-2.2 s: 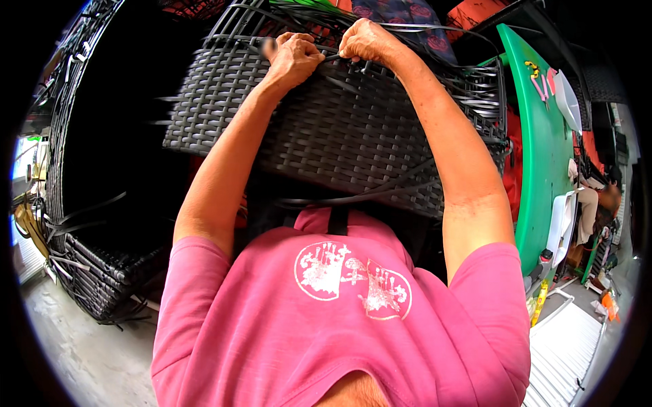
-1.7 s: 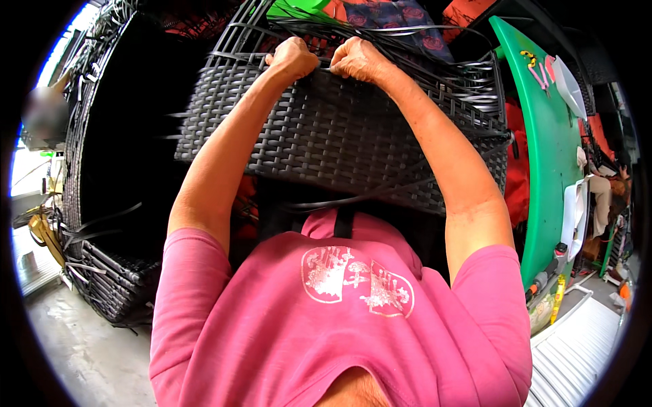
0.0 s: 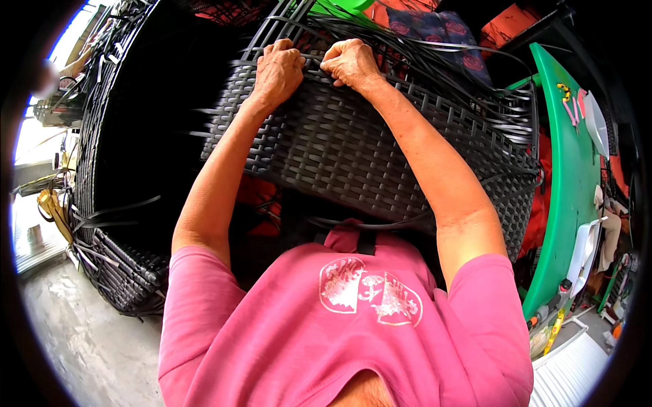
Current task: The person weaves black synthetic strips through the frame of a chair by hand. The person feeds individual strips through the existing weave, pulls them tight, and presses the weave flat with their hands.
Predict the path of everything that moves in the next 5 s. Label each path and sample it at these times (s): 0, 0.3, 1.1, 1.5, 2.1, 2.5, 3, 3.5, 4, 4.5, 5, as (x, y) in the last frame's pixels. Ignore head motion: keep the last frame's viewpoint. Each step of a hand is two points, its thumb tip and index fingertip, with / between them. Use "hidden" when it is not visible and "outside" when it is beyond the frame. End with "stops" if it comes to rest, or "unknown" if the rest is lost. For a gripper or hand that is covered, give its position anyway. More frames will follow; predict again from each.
black synthetic weaving strip: (313, 67) (310, 66) (303, 60) (318, 57) (271, 36) (284, 27) (300, 41) (288, 45) (294, 27) (305, 52) (304, 55)
left hand: (301, 59)/(297, 58) (303, 68)/(300, 65) (298, 62)/(300, 61) (298, 63)/(296, 60) outside (264, 40)/(269, 38) (291, 46)/(285, 51) (290, 35)/(300, 47) (279, 48)/(287, 38) (286, 58)/(282, 59) (281, 54)/(277, 51)
right hand: (322, 65)/(322, 63) (323, 63)/(321, 64) (309, 64)/(308, 56) (342, 57)/(342, 53) outside (298, 23)/(300, 40) (300, 35)/(299, 41) (248, 5)/(247, 1) (314, 19)/(315, 26) (320, 44)/(330, 42) (320, 55)/(327, 56)

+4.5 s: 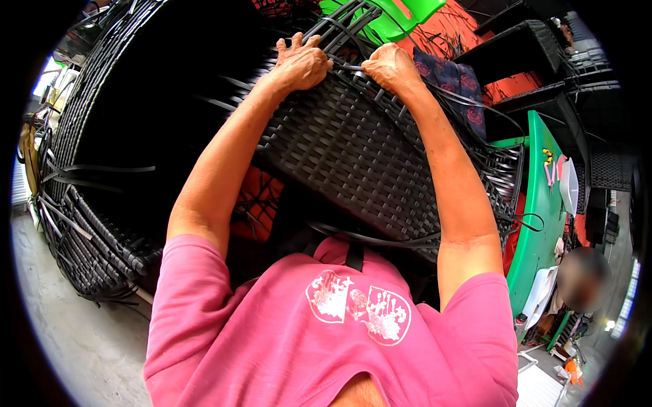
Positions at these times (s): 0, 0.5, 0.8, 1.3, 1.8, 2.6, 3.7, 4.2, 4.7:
black synthetic weaving strip: (347, 67) (339, 68) (333, 64) (311, 40) (313, 53) (340, 80) (489, 204) (517, 216) (426, 155)
left hand: (327, 66)/(320, 65) (319, 60)/(315, 55) (312, 47)/(308, 45) (302, 37)/(299, 42) (307, 47)/(300, 56) (262, 3)/(265, 2) (471, 185)/(474, 183) (499, 201)/(498, 200) (434, 140)/(434, 132)
right hand: (368, 66)/(374, 67) (355, 74)/(359, 76) (349, 62)/(357, 66) (320, 47)/(320, 53) (321, 54)/(326, 50) (372, 154)/(383, 129) (515, 226)/(516, 218) (531, 223)/(531, 221) (534, 218)/(523, 213)

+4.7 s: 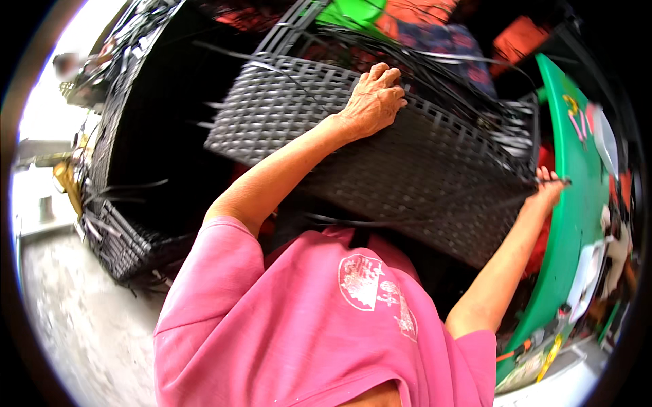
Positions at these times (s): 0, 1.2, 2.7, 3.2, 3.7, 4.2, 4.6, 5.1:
black synthetic weaving strip: (428, 127) (406, 101) (442, 115) (425, 108) (388, 90) (371, 85) (335, 74) (335, 72)
left hand: (402, 105)/(401, 97) (171, 35)/(173, 36) (418, 113)/(425, 105) (391, 83)/(398, 71) (368, 91)/(368, 76) (324, 49)/(322, 43) (317, 74)/(320, 59) (316, 65)/(319, 56)
right hand: (565, 175)/(553, 171) (541, 178)/(544, 170) (461, 134)/(463, 123) (463, 126)/(466, 119) (412, 107)/(413, 93) (416, 98)/(419, 90) (351, 83)/(353, 68) (348, 79)/(348, 71)

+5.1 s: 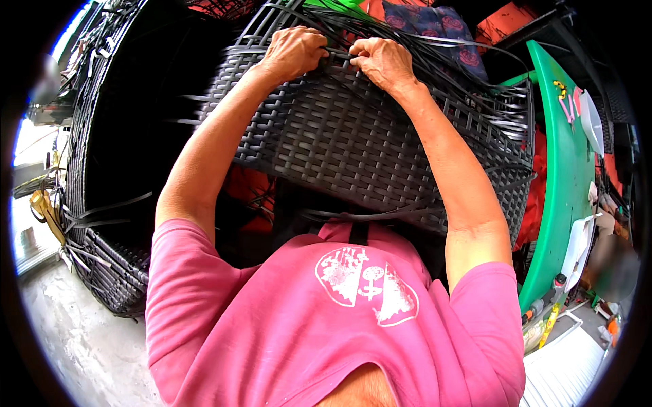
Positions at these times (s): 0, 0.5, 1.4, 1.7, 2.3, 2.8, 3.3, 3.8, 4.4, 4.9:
black synthetic weaving strip: (339, 54) (301, 45) (262, 49) (262, 51) (270, 46) (268, 50) (270, 46) (261, 47) (277, 46) (420, 96)
left hand: (319, 46)/(321, 37) (287, 49)/(289, 32) (234, 40)/(229, 56) (240, 31)/(237, 35) (250, 30)/(255, 44) (249, 37)/(255, 41) (257, 31)/(258, 41) (236, 33)/(241, 30) (245, 36)/(246, 38) (232, 37)/(231, 44)
right hand: (355, 62)/(353, 54) (318, 53)/(317, 41) (286, 50)/(292, 40) (286, 50)/(296, 43) (285, 49)/(291, 41) (286, 50)/(290, 42) (286, 50)/(290, 43) (285, 51)/(288, 42) (288, 48)/(290, 44) (351, 83)/(369, 71)

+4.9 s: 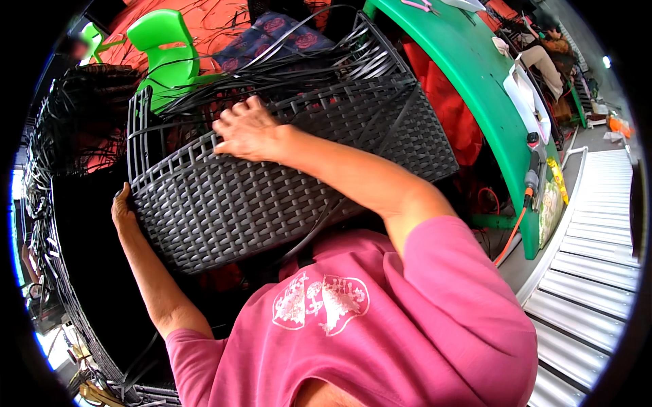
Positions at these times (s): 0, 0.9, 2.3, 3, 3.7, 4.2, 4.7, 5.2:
black synthetic weaving strip: (290, 105) (379, 81) (398, 84) (234, 167) (349, 148) (422, 171) (436, 135) (408, 75)
left hand: (126, 180)/(129, 185) (363, 85)/(359, 74) (388, 82)/(382, 81) (213, 177)/(214, 182) (438, 178)/(429, 173) (412, 172)/(407, 169) (406, 143)/(404, 140) (392, 88)/(393, 83)
right hand: (219, 152)/(226, 129) (397, 81)/(394, 70) (410, 135)/(401, 125) (267, 158)/(269, 144) (443, 184)/(449, 130) (434, 182)/(431, 164) (462, 141)/(457, 139) (428, 67)/(425, 69)

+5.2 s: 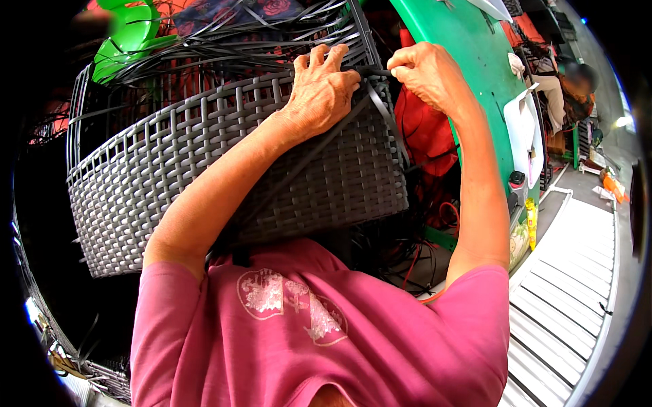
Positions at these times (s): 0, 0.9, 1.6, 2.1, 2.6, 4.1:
black synthetic weaving strip: (375, 73) (377, 101) (379, 83) (374, 75) (364, 63) (383, 76)
left hand: (350, 86)/(353, 79) (370, 165)/(375, 143) (373, 68)/(377, 72) (380, 63)/(377, 79) (379, 47)/(379, 67) (344, 113)/(344, 93)
right hand: (405, 69)/(401, 70) (379, 86)/(373, 79) (394, 77)/(385, 74) (379, 78)/(383, 72) (363, 84)/(364, 78) (392, 78)/(386, 69)

